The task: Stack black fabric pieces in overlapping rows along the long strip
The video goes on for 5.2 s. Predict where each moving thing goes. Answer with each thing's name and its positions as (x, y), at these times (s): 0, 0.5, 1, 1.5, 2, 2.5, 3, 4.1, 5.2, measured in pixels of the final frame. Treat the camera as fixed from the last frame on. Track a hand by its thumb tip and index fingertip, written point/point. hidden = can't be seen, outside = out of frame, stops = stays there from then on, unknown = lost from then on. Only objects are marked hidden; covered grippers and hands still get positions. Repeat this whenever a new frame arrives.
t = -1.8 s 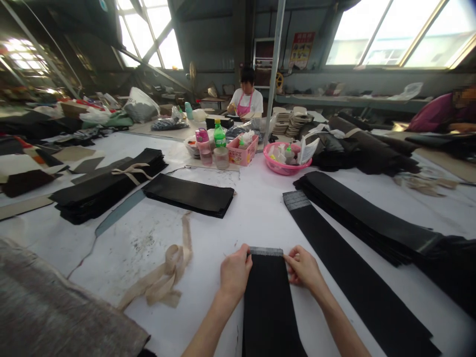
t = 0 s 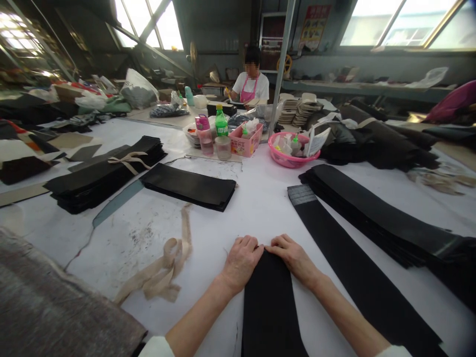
black fabric strip with folded end: (269, 302) (269, 302) (269, 301) (271, 301) (271, 301) (271, 303) (276, 305) (277, 304) (272, 317)
left hand: (260, 252)/(262, 250) (260, 254)/(264, 247) (257, 254)/(262, 247) (254, 253)/(259, 247) (249, 253)/(256, 247) (243, 255)/(252, 249) (268, 260)/(279, 250) (266, 259)/(275, 248) (253, 259)/(251, 250)
right hand: (273, 252)/(262, 249) (276, 252)/(266, 251) (278, 253)/(268, 251) (281, 252)/(271, 251) (286, 252)/(276, 252) (290, 253)/(280, 254) (289, 255)/(280, 252) (298, 260)/(285, 249) (271, 257)/(272, 257)

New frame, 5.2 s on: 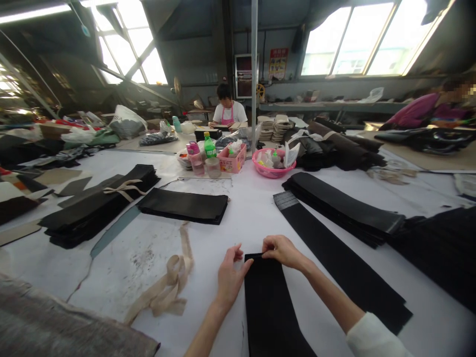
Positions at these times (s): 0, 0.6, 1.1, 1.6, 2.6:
black fabric strip with folded end: (270, 305) (278, 309) (289, 265) (347, 202) (335, 130)
left hand: (248, 259)/(246, 252) (256, 264)/(258, 263) (245, 261)/(245, 261) (253, 264)/(253, 267) (254, 264)/(253, 267)
right hand: (264, 255)/(265, 255) (270, 269)/(278, 273) (327, 202)/(320, 200) (398, 214)/(404, 213) (368, 130)/(368, 123)

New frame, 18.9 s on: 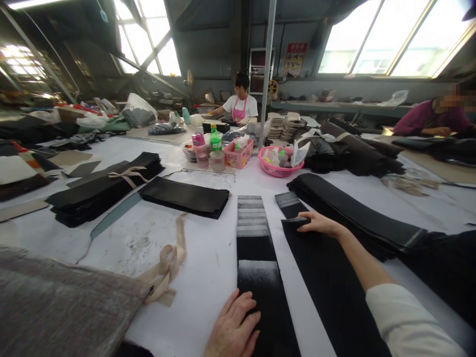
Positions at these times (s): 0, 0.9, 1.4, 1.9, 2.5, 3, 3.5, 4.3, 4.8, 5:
black fabric strip with narrow glued edge: (331, 293) outside outside outside (281, 322) outside (278, 348) (265, 327) (265, 319) (265, 317)
left hand: (251, 325)/(261, 315) (251, 334)/(264, 327) (251, 343)/(265, 335) (249, 325)/(261, 321) outside/(307, 348) outside outside (246, 278)/(240, 292) (246, 272)/(240, 285) (245, 270)/(240, 283)
right hand: (298, 227)/(301, 224) (427, 296)/(433, 302) unknown

